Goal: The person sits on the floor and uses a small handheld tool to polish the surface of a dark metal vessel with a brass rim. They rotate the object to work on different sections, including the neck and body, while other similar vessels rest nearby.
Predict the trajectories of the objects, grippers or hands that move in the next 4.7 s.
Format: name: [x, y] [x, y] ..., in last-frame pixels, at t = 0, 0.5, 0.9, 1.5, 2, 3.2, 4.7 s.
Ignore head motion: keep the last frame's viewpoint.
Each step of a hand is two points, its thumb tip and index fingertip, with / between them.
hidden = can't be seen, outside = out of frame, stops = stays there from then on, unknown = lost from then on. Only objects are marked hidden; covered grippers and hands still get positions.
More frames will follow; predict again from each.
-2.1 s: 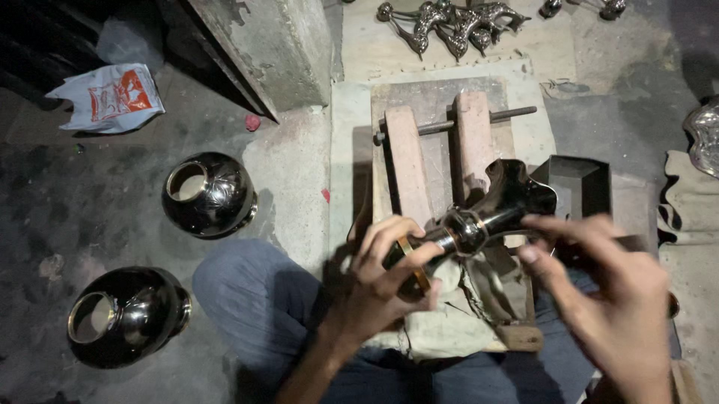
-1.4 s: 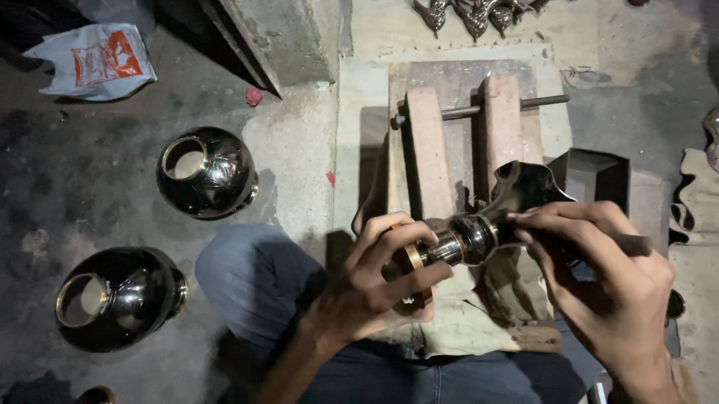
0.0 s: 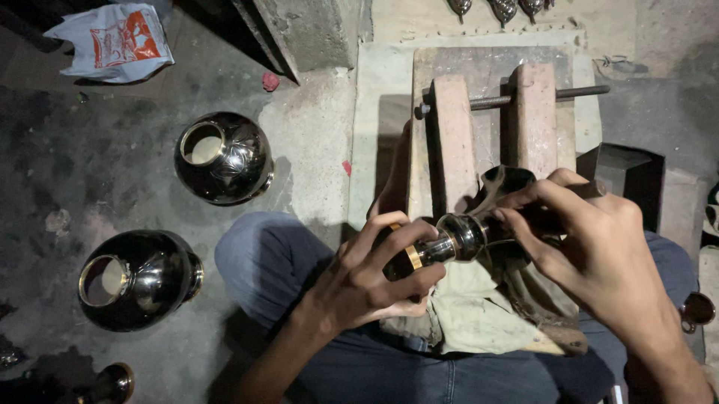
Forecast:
slim handheld metal tool: [557, 201] [555, 198] [559, 205] [561, 213] [561, 221] [565, 216] [559, 207]
left hand: [428, 283]/[442, 264] [428, 307]/[441, 269] [432, 306]/[443, 271] [432, 292]/[438, 262] [440, 286]/[438, 245] [437, 280]/[436, 243] [447, 277]/[424, 216]
right hand: [511, 224]/[523, 208] [511, 219]/[522, 208] [514, 229]/[524, 218] [512, 227]/[522, 208] [514, 231]/[524, 215] [518, 221]/[521, 203] [511, 208]/[517, 194]

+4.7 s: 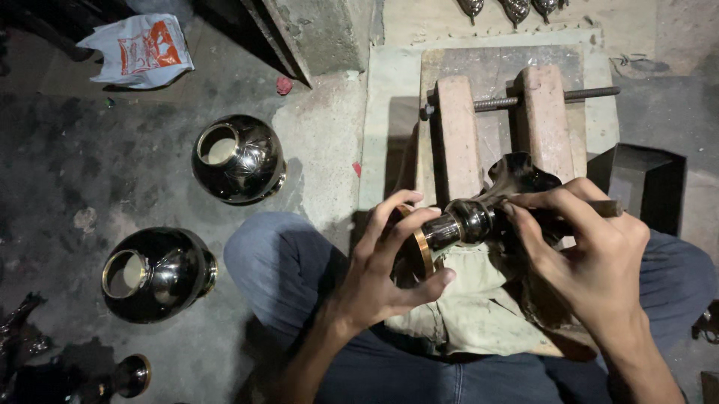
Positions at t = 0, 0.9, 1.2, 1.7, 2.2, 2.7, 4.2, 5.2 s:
slim handheld metal tool: [567, 208] [573, 220] [570, 222] [570, 210] [571, 215] [572, 223] [555, 229] [572, 212]
left hand: [452, 277]/[429, 215] [444, 252]/[424, 199] [437, 237]/[416, 197] [452, 279]/[440, 219] [448, 265]/[434, 213] [440, 250]/[422, 202] [436, 226]/[424, 199] [450, 269]/[436, 219]
right hand: [518, 209]/[524, 194] [521, 214]/[529, 201] [518, 214]/[526, 201] [518, 211]/[524, 199] [517, 214]/[524, 198] [522, 216]/[531, 205] [511, 233]/[516, 217] [520, 213]/[528, 194]

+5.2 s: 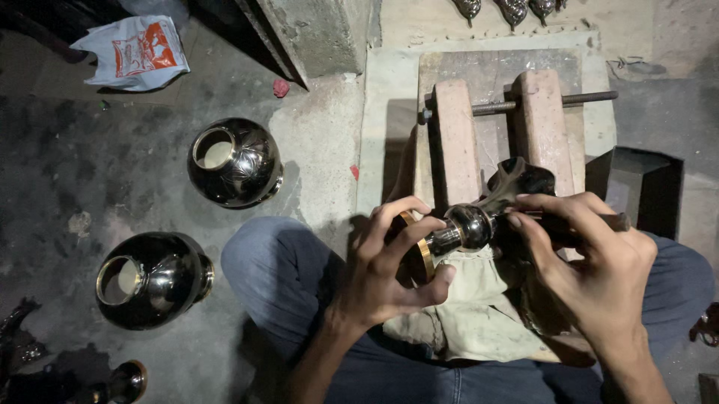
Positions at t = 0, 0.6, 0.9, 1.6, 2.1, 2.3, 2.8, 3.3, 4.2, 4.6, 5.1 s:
slim handheld metal tool: [571, 218] [570, 217] [571, 224] [569, 225] [571, 231] [570, 233] [571, 227] [570, 213] stops
left hand: [449, 274]/[435, 224] [446, 259]/[430, 220] [442, 250]/[424, 215] [439, 234]/[422, 212] [439, 232]/[445, 224] [433, 223]/[414, 218] [422, 236]/[410, 196] [450, 275]/[438, 225] [447, 258]/[432, 219] [448, 246]/[428, 208] [449, 260]/[420, 209]
right hand: [519, 218]/[527, 199] [522, 221]/[528, 207] [522, 224]/[528, 212] [521, 223]/[528, 211] [522, 226]/[531, 216] [521, 229]/[530, 219] [529, 223]/[534, 210] [523, 213]/[527, 198] [522, 218]/[526, 199] [525, 220]/[533, 207] [522, 214]/[527, 201]

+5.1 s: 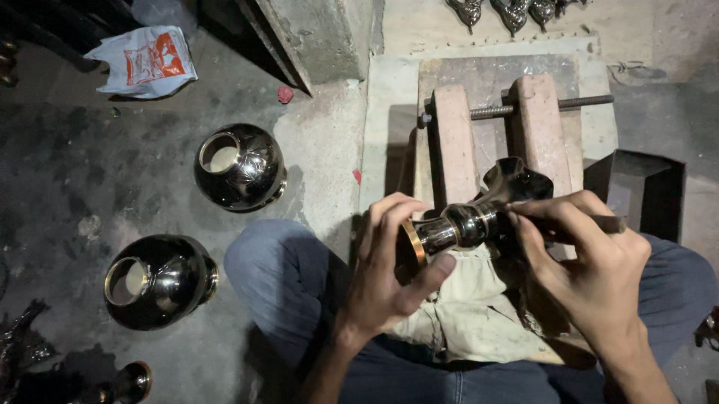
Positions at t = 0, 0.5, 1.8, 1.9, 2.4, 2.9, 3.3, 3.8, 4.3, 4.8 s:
slim handheld metal tool: [568, 218] [568, 219] [568, 237] [569, 236] [567, 216] [572, 219] [572, 222] [571, 233] [566, 226] [565, 216]
left hand: [448, 261]/[419, 211] [445, 251]/[431, 213] [429, 229]/[419, 209] [425, 236]/[417, 207] [447, 267]/[431, 225] [448, 256]/[428, 220] [448, 252]/[428, 217] [443, 244]/[424, 212] [429, 235]/[413, 215] [448, 252]/[430, 220]
right hand: [520, 216]/[524, 202] [522, 222]/[524, 206] [520, 228]/[529, 218] [524, 228]/[528, 216] [521, 218]/[523, 201] [525, 221]/[530, 205] [525, 221]/[529, 205] [521, 227]/[531, 216] [519, 219]/[523, 203] [518, 220]/[521, 202]

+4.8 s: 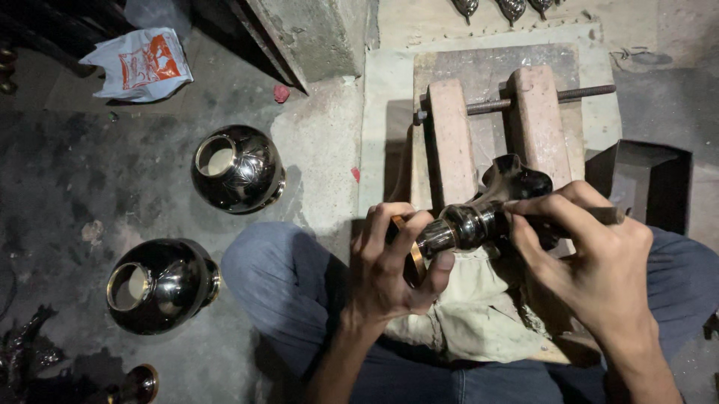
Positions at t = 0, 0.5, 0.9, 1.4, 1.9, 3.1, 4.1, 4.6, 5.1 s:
slim handheld metal tool: [566, 212] [571, 222] [571, 230] [569, 221] [569, 226] [567, 213] stops
left hand: [447, 252]/[429, 218] [440, 241]/[424, 215] [435, 235]/[418, 216] [446, 260]/[419, 210] [445, 247]/[423, 216] [458, 266]/[423, 231] [456, 260]/[429, 222] [454, 266]/[439, 254] [455, 267]/[442, 251]
right hand: [518, 216]/[520, 198] [524, 226]/[525, 206] [519, 226]/[528, 212] [521, 221]/[527, 206] [522, 226]/[527, 210] [518, 219]/[519, 202] [515, 219]/[518, 203] [520, 219]/[523, 203] [522, 225]/[528, 206]

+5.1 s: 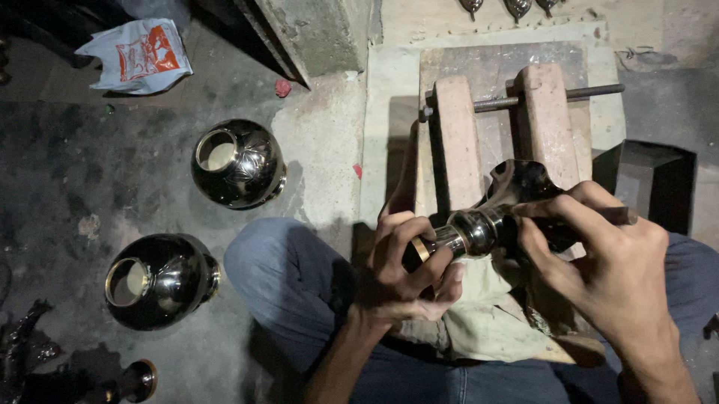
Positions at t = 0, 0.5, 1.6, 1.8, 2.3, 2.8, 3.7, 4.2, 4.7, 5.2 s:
slim handheld metal tool: [573, 213] [579, 219] [575, 226] [574, 226] [576, 237] [571, 235] [572, 213] [576, 220] [577, 234] [576, 228]
left hand: [459, 266]/[446, 250] [458, 264]/[444, 245] [452, 257]/[432, 232] [451, 250]/[430, 230] [448, 247]/[429, 225] [447, 234]/[423, 212] [452, 251]/[427, 220] [451, 240]/[428, 215] [445, 230]/[424, 207] [432, 224]/[414, 219]

